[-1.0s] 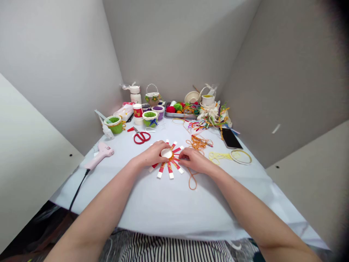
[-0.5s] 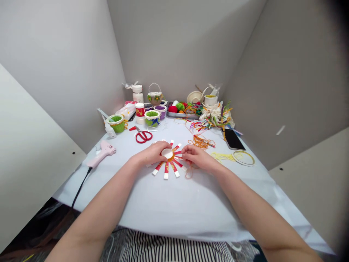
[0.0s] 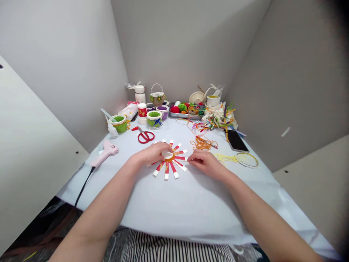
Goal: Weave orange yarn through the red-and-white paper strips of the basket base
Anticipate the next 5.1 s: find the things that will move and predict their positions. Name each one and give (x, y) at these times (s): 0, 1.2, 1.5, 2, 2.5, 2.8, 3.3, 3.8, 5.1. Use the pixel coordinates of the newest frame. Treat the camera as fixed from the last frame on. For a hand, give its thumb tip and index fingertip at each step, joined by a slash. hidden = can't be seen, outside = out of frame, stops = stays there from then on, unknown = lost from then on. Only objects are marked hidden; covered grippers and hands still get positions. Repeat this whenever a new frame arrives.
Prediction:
left hand: (163, 157)/(172, 154) (164, 159)/(172, 155) (172, 160)/(174, 152) (166, 159)/(173, 152) (164, 160)/(172, 154) (164, 160)/(173, 155) (169, 162)/(174, 154) (170, 159)/(173, 150) (164, 160)/(173, 156)
right hand: (191, 161)/(188, 164) (183, 152)/(185, 155) (184, 153)/(185, 155) (187, 158)/(186, 160) (191, 176)/(187, 179) (192, 162)/(189, 164) (184, 154)/(185, 156) (185, 153)/(184, 155) (185, 151)/(183, 154)

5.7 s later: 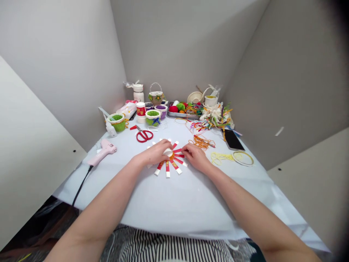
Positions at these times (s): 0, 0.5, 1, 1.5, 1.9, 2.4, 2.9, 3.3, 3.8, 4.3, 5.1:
left hand: (169, 157)/(174, 152) (162, 157)/(170, 152) (162, 158)/(170, 153) (161, 158)/(170, 153) (169, 158)/(171, 149) (163, 157)/(169, 150) (160, 157)/(169, 153) (161, 158)/(170, 154) (170, 160)/(172, 153) (166, 159)/(172, 152) (162, 158)/(171, 155)
right hand: (184, 152)/(182, 154) (191, 163)/(187, 164) (192, 167)/(189, 170) (181, 151)/(181, 153) (182, 151)/(182, 153) (186, 155)/(183, 156) (191, 174)/(186, 176) (184, 157)/(184, 160) (183, 153)/(182, 155) (187, 154)/(183, 155) (189, 161)/(186, 163)

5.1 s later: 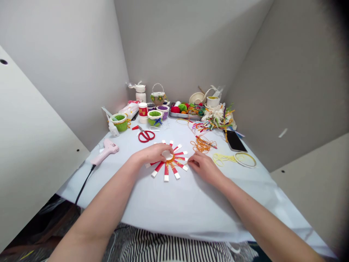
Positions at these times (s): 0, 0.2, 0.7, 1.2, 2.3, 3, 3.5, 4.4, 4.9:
left hand: (164, 159)/(173, 155) (163, 159)/(172, 155) (171, 160)/(175, 153) (165, 159)/(173, 153) (162, 158)/(173, 156) (169, 159)/(174, 151) (163, 158)/(173, 154) (166, 159)/(176, 161) (165, 160)/(175, 162)
right hand: (191, 162)/(188, 164) (184, 152)/(184, 155) (183, 152)/(183, 154) (186, 154)/(185, 156) (184, 152)/(184, 155) (184, 152)/(184, 154) (190, 165)/(186, 169) (185, 149)/(181, 149) (223, 122)/(220, 123)

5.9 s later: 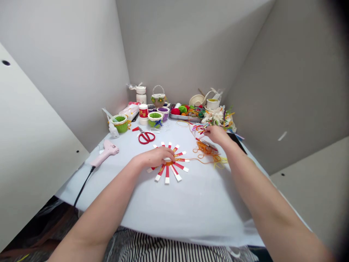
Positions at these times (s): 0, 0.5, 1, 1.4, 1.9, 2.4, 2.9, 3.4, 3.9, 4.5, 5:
red pen: (208, 145) (208, 145) (208, 142) (226, 136) (219, 137) stops
left hand: (166, 162)/(176, 164) (166, 162)/(175, 164) (168, 162)/(176, 164) (166, 161)/(175, 163) (168, 162)/(176, 164) (166, 159)/(176, 155) (168, 161)/(176, 155) (173, 160)/(175, 148) (164, 162)/(173, 154) stops
right hand: (207, 134)/(206, 136) (202, 133)/(202, 134) (201, 129)/(202, 131) (230, 128)/(230, 128) (191, 151)/(188, 149) (183, 157)/(183, 159) (184, 155)/(184, 155) (183, 158)/(183, 160) (186, 166)/(184, 169) (193, 176)/(189, 178) (192, 165)/(188, 168)

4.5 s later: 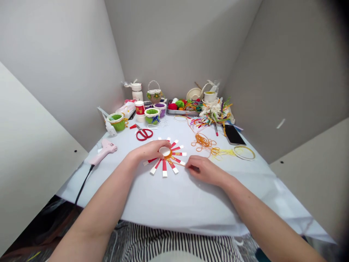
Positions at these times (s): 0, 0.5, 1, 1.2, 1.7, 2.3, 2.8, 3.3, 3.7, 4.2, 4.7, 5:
left hand: (162, 157)/(170, 149) (162, 157)/(171, 150) (164, 157)/(173, 151) (170, 157)/(174, 147) (164, 157)/(173, 150) (164, 158)/(172, 152) (164, 158)/(173, 153) (171, 159)/(174, 149) (164, 157)/(173, 151) stops
right hand: (191, 168)/(187, 171) (190, 158)/(187, 162) (181, 150)/(182, 153) (182, 150)/(182, 153) (188, 155)/(186, 157) (194, 162)/(191, 166) (184, 151)/(185, 154) (185, 151)/(186, 154) (188, 158)/(188, 160) (192, 166)/(188, 170) (195, 168)/(190, 173) (195, 160)/(190, 163)

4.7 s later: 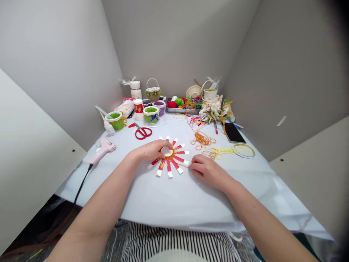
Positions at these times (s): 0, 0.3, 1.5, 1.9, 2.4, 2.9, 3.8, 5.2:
right hand: (194, 167)/(189, 172) (194, 159)/(190, 162) (184, 148)/(184, 149) (191, 156)/(187, 158) (195, 160)/(191, 164) (196, 162)/(191, 164) (187, 153)/(189, 154) (192, 165)/(188, 169)

